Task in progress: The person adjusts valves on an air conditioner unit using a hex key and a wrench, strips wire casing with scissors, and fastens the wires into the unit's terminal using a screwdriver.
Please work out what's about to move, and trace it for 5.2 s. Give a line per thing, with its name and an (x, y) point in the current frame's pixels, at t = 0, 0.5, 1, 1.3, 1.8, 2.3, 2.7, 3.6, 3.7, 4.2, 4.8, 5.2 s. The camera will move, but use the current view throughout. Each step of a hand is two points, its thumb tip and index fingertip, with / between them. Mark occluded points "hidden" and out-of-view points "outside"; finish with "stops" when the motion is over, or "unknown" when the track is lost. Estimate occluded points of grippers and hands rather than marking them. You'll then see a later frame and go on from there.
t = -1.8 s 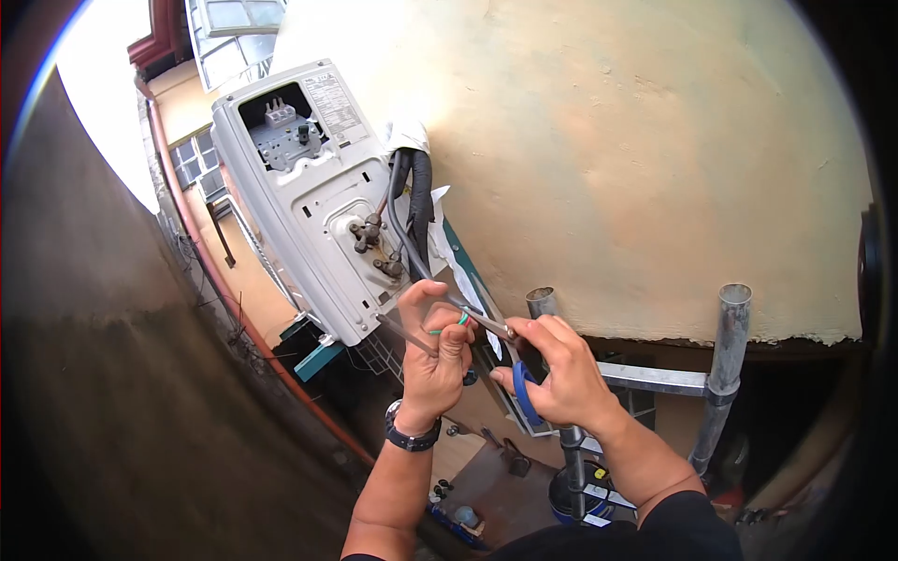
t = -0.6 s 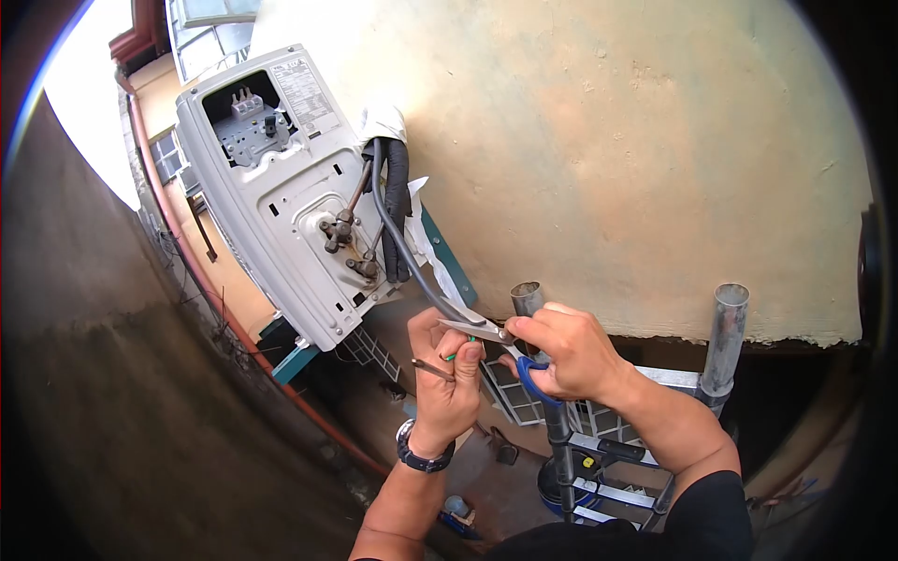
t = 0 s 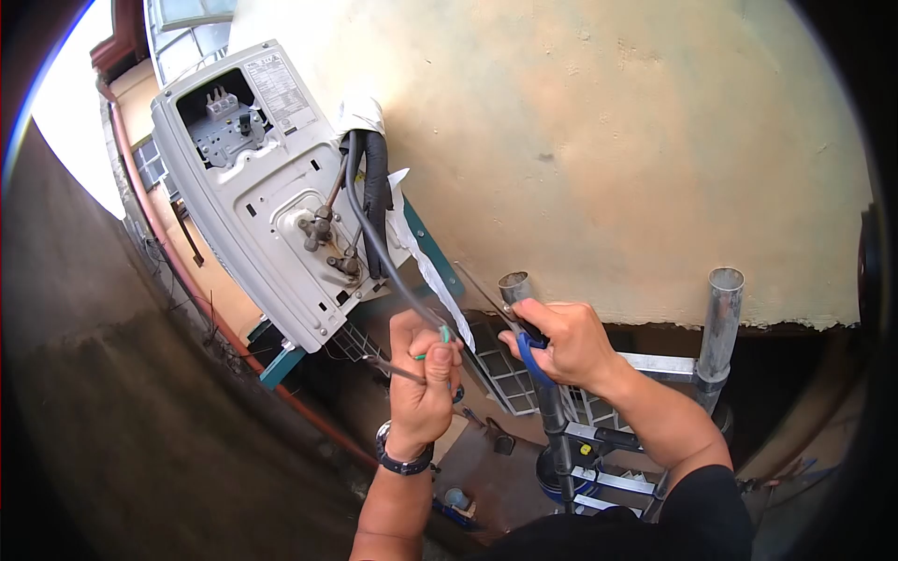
blue-handled scissors: (514, 325) (431, 324) (443, 304) (436, 298) (450, 292) (497, 332) (483, 320) (489, 342) (507, 338) (405, 278) (261, 110) (242, 134)
blue and black screwdriver: (417, 379) (359, 398) (380, 408) (342, 380) (375, 355) (430, 311) (423, 315) (409, 328) (390, 342) (315, 391) (189, 70) (202, 71)
gray electrical cable with colored wires: (376, 248) (348, 266) (341, 247) (344, 243) (350, 238) (369, 219) (363, 216) (380, 225) (377, 236) (323, 256) (255, 172) (236, 156)
left hand: (442, 345)/(455, 352) (399, 371)/(408, 372) (410, 358)/(421, 324) (407, 342)/(407, 316) (396, 311)/(413, 299) (464, 273)/(474, 270) (457, 286)/(455, 284) (444, 312)/(441, 307) (410, 326)/(416, 318) (350, 355)/(352, 342) (217, 89)/(203, 104) (232, 97)/(219, 96)
right hand: (504, 348)/(518, 320) (408, 371)/(392, 317) (416, 357)/(405, 299) (407, 351)/(396, 285) (429, 330)/(433, 272) (476, 353)/(484, 329) (462, 338)/(468, 323) (464, 375)/(480, 342) (486, 363)/(490, 344) (374, 316)/(367, 250) (226, 133)/(256, 117) (240, 162)/(252, 134)

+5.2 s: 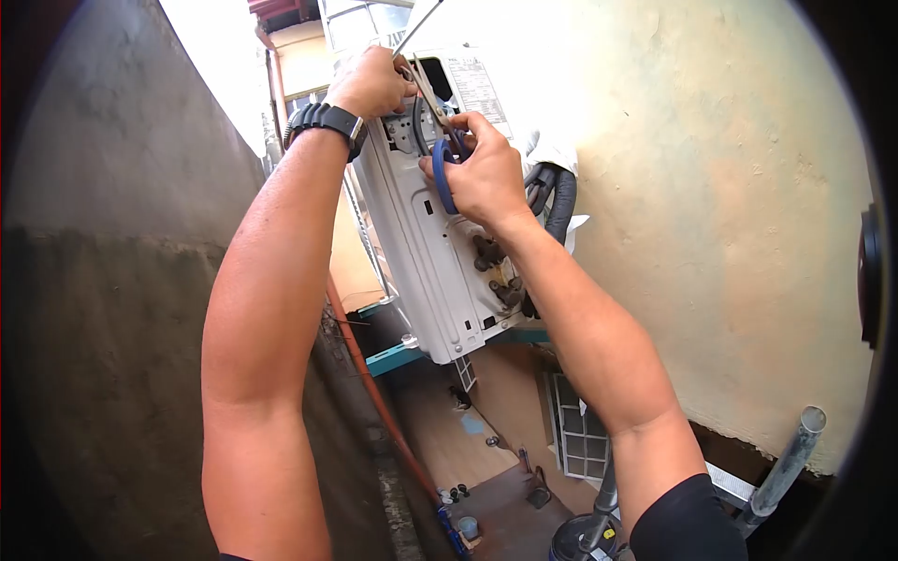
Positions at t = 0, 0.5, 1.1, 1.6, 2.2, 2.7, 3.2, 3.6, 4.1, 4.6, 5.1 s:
blue-handled scissors: (441, 129) (450, 134) (525, 223) (613, 288) (680, 313) (707, 340) (687, 350) (673, 350) (629, 435) (595, 406) (565, 412)
blue and black screwdriver: (398, 49) (393, 57) (373, 217) (483, 325) (552, 341) (595, 358) (584, 346) (578, 356) (557, 379) (523, 402) (507, 403)
gray electrical cable with colored wires: (424, 147) (425, 148) (456, 250) (494, 253) (512, 270) (530, 273) (534, 282) (536, 276) (523, 294) (512, 290) (508, 285)
left hand: (428, 86)/(412, 80) (415, 89)/(398, 79) (400, 157)/(434, 156) (542, 319)/(554, 289) (587, 345)/(593, 336) (614, 360)/(620, 347) (613, 353)/(607, 347) (605, 361)/(601, 349) (588, 372)/(589, 363) (563, 384)/(564, 376) (541, 385)/(540, 377)
right hand: (433, 157)/(449, 132) (433, 166)/(457, 142) (481, 243)/(506, 204) (550, 315)/(586, 254) (627, 336)/(655, 290) (667, 357)/(693, 311) (646, 369)/(671, 326) (637, 369)/(658, 331) (597, 443)/(621, 409) (555, 438)/(580, 391) (529, 449)/(559, 395)

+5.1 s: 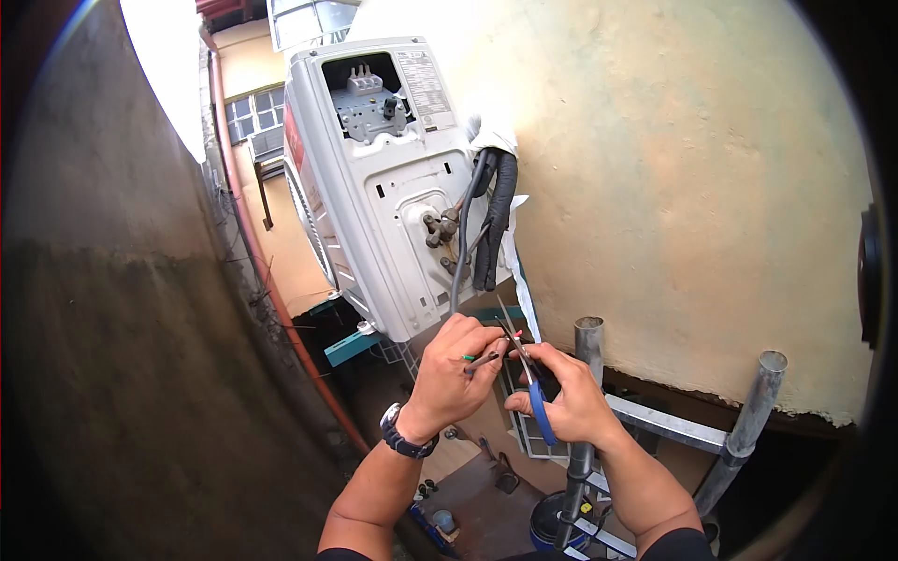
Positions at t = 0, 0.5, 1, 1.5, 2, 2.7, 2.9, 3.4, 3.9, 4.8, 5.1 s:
blue-handled scissors: (529, 370) (527, 363) (529, 362) (528, 364) (538, 375) (554, 369) (560, 364) (563, 365) (560, 362) (579, 367) (653, 337)
blue and black screwdriver: (473, 366) (471, 358) (454, 350) (461, 354) (460, 352) (486, 357) (500, 359) (503, 359) (504, 357) (543, 370) (531, 374)
gray electrical cable with colored wires: (462, 255) (464, 256) (471, 257) (468, 257) (468, 257) (476, 251) (478, 248) (481, 251) stops
left hand: (502, 345)/(500, 338) (499, 344)/(502, 337) (497, 342)/(504, 327) (496, 344)/(502, 337) (498, 346)/(498, 341) (527, 342)/(526, 331) (533, 338)/(531, 331) (535, 338)/(533, 335) (532, 340)/(531, 335) (572, 357)/(537, 353) (568, 358)/(530, 360)
right hand: (501, 409)/(520, 356) (504, 401)/(522, 342) (507, 405)/(524, 346) (508, 406)/(523, 353) (521, 407)/(534, 374) (532, 398)/(560, 355) (536, 394)/(565, 350) (539, 396)/(562, 353) (537, 392)/(558, 346) (559, 380)/(577, 352) (624, 330)/(637, 330)

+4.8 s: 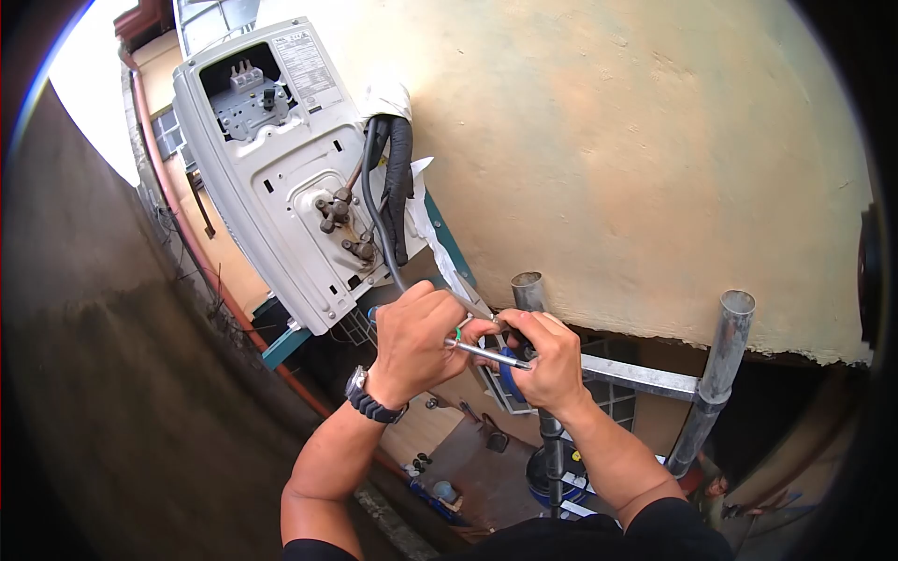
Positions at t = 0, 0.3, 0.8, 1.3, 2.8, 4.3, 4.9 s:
blue-handled scissors: (505, 337) (588, 292) (530, 365) (520, 342) (488, 330) (551, 326) (516, 350)
blue and black screwdriver: (460, 346) (450, 351) (448, 334) (446, 325) (430, 340) (468, 337) (435, 324)
gray electrical cable with colored wires: (377, 222) (376, 225) (387, 218) (400, 212) (377, 223) (392, 217) (391, 215)
left hand: (492, 327)/(450, 329) (490, 328)/(446, 337) (474, 317)/(474, 308) (490, 305)/(483, 297) (457, 313)/(452, 307) (491, 335)/(472, 324) (480, 306)/(477, 300)
right hand: (486, 352)/(500, 321) (552, 289)/(569, 286) (498, 404)/(522, 353) (492, 377)/(522, 326) (468, 362)/(488, 315) (521, 340)/(539, 315) (493, 383)/(494, 355)

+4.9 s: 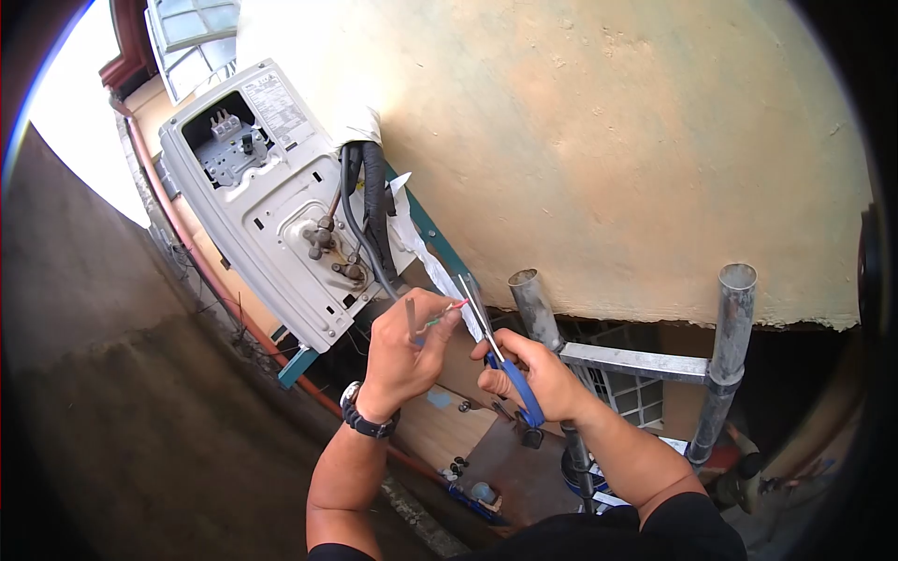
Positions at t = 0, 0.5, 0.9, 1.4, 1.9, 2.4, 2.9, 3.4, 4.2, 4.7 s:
blue-handled scissors: (497, 352) (486, 355) (478, 349) (476, 346) (469, 341) (478, 344) (532, 317) (593, 413) (506, 445) (448, 460)
blue and black screwdriver: (414, 334) (424, 344) (420, 351) (419, 355) (410, 358) (430, 355) (432, 350) (415, 355) (496, 453) (521, 480)
gray electrical cable with colored wires: (361, 238) (358, 239) (356, 242) (356, 244) (356, 243) (356, 243) (359, 242) (370, 245) (383, 252) (391, 256)
left hand: (455, 313)/(452, 308) (455, 316)/(453, 310) (446, 326)/(443, 318) (441, 327)/(437, 319) (433, 327)/(429, 325) (452, 336)/(441, 329) (471, 341)/(436, 333) (468, 354)/(441, 311) (555, 453)/(552, 459) (517, 451)/(524, 452)
right hand: (473, 386)/(479, 358) (462, 387)/(479, 357) (454, 389)/(478, 344) (455, 384)/(478, 339) (454, 375)/(465, 328) (457, 375)/(472, 333) (503, 321)/(530, 303) (566, 439)/(584, 391) (416, 394)/(400, 368) (460, 472)/(457, 448)

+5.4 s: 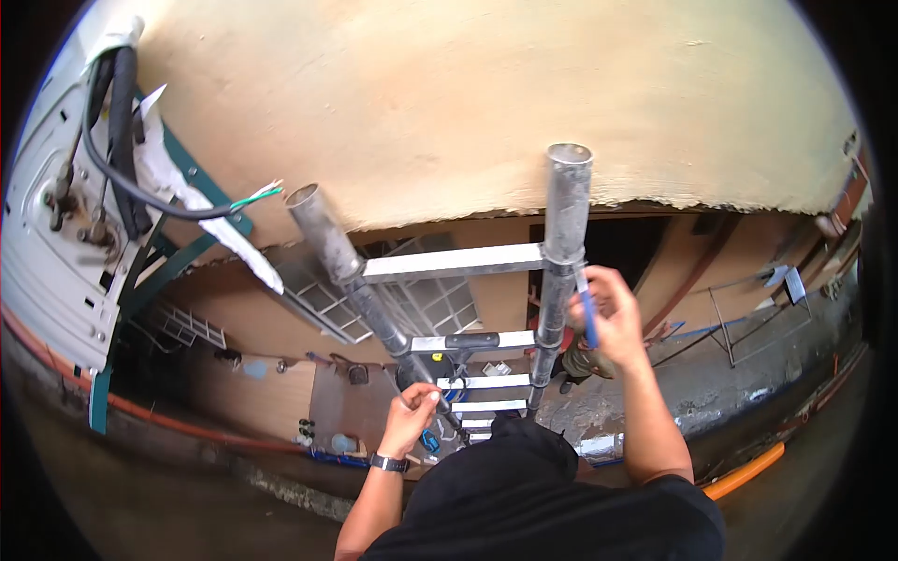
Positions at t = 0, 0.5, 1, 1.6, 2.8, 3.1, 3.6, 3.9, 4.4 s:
blue-handled scissors: (586, 306) (590, 380) (576, 414) (587, 403) hidden hidden hidden hidden hidden
blue and black screwdriver: (418, 421) (417, 417) (469, 372) (506, 346) (437, 402) (433, 397) (422, 253) (331, 114) (136, 64)
gray electrical cable with colored wires: (140, 194) (140, 194) (140, 194) (140, 194) (140, 194) (140, 194) (140, 194) (102, 190) hidden
left hand: (434, 393)/(437, 391) (446, 406)/(441, 406) (493, 367)/(489, 361) (578, 359)/(560, 359) (452, 405)/(460, 397) (431, 379)/(433, 361) (246, 224)/(241, 180) (189, 244)/(187, 221) unknown
right hand: (573, 306)/(580, 271) (591, 369)/(588, 369) (579, 407)/(575, 403) (601, 386)/(590, 394) (575, 390)/(573, 393) (449, 426)/(444, 400) (388, 310)/(376, 299) (277, 209)/(263, 172) (100, 183)/(98, 171)

